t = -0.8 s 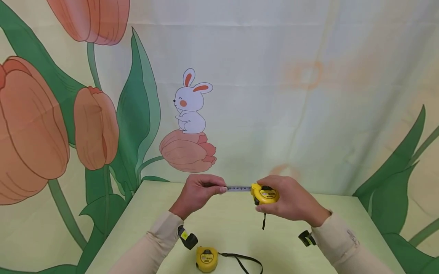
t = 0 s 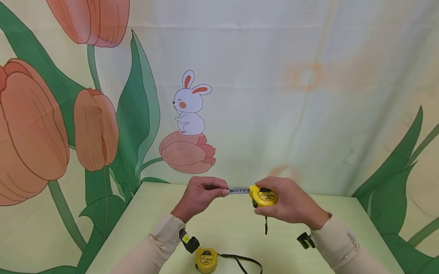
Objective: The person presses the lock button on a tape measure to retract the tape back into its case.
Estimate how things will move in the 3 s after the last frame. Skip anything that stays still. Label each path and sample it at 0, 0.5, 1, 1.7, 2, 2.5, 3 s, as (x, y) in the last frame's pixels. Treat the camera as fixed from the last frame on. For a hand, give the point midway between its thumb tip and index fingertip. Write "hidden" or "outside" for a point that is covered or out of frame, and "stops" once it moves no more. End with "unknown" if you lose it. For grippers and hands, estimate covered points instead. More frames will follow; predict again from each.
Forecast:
yellow tape measure: (264, 196) (264, 197) (263, 198) (261, 200) (262, 203) (264, 214) (274, 243)
left hand: (223, 184) (226, 184) (230, 185) (236, 187) (248, 193) (251, 204) (260, 227)
right hand: (245, 192) (246, 193) (244, 194) (243, 197) (245, 200) (250, 209) (258, 233)

